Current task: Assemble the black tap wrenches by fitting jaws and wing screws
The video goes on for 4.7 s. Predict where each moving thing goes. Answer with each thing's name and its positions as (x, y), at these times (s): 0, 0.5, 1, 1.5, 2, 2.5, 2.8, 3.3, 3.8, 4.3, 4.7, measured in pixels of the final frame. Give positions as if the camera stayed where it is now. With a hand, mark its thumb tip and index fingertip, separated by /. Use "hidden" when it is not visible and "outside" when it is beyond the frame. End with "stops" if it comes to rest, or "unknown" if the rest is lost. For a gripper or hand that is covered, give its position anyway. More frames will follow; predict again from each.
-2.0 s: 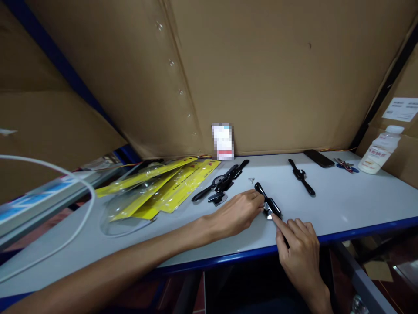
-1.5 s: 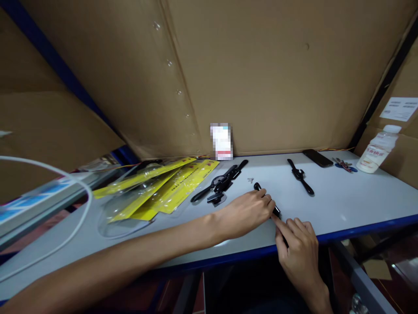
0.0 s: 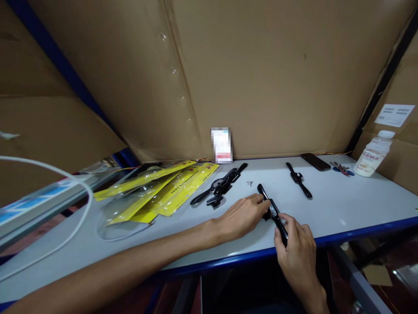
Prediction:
right hand: (280, 227)/(277, 217) (280, 226)/(275, 223) (279, 225)/(281, 209) (277, 222)/(281, 226) (276, 220)/(280, 230) (277, 219)/(280, 230) (277, 220)/(280, 230) (277, 219)/(280, 231) (277, 219)/(279, 231) (277, 220)/(279, 230) (280, 231)/(279, 224)

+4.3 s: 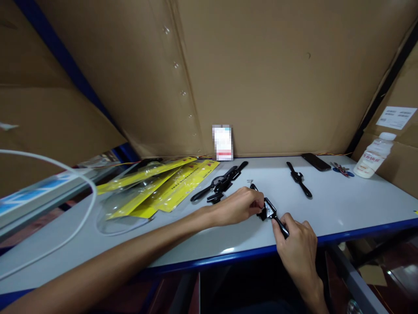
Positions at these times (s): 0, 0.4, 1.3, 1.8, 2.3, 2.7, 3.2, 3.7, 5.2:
left hand: (259, 210)/(261, 213) (261, 208)/(264, 213) (262, 205)/(263, 210) (259, 207)/(263, 213) (258, 205)/(264, 214) (249, 204)/(268, 208) (262, 205)/(271, 206) (264, 206)/(270, 208) (259, 211)/(266, 211)
right hand: (277, 218)/(279, 228) (280, 229)/(279, 222) (280, 225)/(278, 220) (282, 222)/(278, 219) (282, 222)/(278, 219) (282, 222)/(279, 220) (280, 223)/(279, 217) stops

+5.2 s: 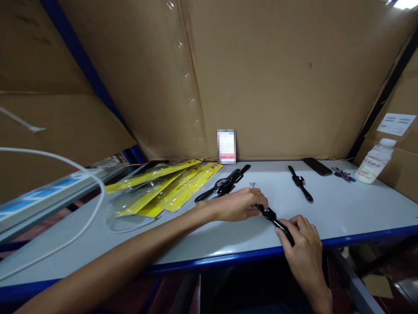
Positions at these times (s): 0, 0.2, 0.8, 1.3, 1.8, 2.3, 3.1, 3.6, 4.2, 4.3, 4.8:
left hand: (261, 213)/(267, 214) (263, 213)/(268, 216) (266, 211)/(268, 216) (271, 211)/(267, 216) (266, 208)/(273, 212) (267, 211)/(270, 217) (264, 208)/(271, 213) (265, 209)/(271, 214) (263, 213)/(268, 219) (266, 215)/(268, 221) (273, 215)/(268, 218)

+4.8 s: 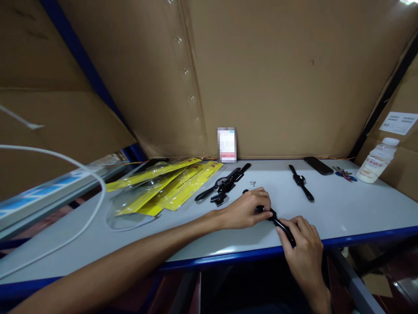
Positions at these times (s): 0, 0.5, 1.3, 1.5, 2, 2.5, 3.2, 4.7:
left hand: (273, 214)/(269, 217) (264, 212)/(272, 218) (270, 206)/(274, 206) (273, 210)/(277, 210) (273, 208)/(277, 206) (273, 207)/(277, 208) (263, 223)/(274, 217) (270, 233)/(273, 217)

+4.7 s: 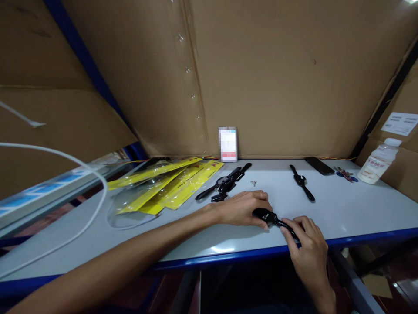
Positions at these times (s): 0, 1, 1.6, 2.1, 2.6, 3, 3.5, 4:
black tap wrench with metal jaw: (268, 216) (269, 215) (271, 216) (272, 217) (276, 216) (291, 191) (289, 184) (289, 184)
black tap wrench body: (236, 177) (236, 177) (236, 177) (236, 177) (238, 175) (240, 173) (240, 172) (241, 169)
left hand: (271, 233)/(274, 217) (268, 229)/(272, 211) (264, 218)/(266, 220) (265, 214)/(269, 222) (252, 176)/(256, 178) (236, 178)/(234, 180) (239, 180)/(238, 179) (241, 176)/(240, 175)
right hand: (285, 227)/(282, 220) (286, 226)/(282, 220) (285, 225)/(282, 221) (285, 226)/(283, 221) (289, 233)/(288, 225) (293, 210)/(297, 200) (299, 219)/(296, 213) (298, 219)/(295, 215)

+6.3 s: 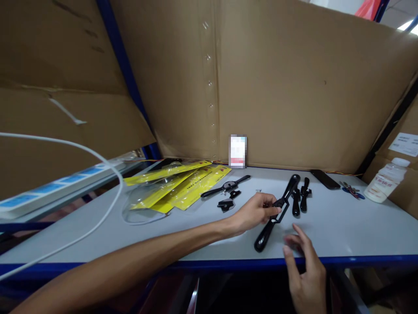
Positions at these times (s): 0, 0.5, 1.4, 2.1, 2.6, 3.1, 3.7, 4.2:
black tap wrench body: (280, 209) (289, 217) (284, 217) stops
flat metal jaw plate: hidden hidden hidden hidden hidden (238, 203) (255, 201) (260, 192)
black jaw cap piece: (226, 205) (226, 205) (226, 205) (226, 205) (229, 204) (236, 206) (253, 193) (267, 207)
left hand: (287, 212)/(274, 215) (266, 199)/(265, 203) (225, 189)/(240, 184) (233, 185)/(236, 179) (222, 210)/(223, 201) (233, 216)/(232, 204) (257, 200)/(256, 197) (258, 190)/(263, 180)
right hand: (290, 246)/(296, 227) (295, 233)/(297, 221) stops

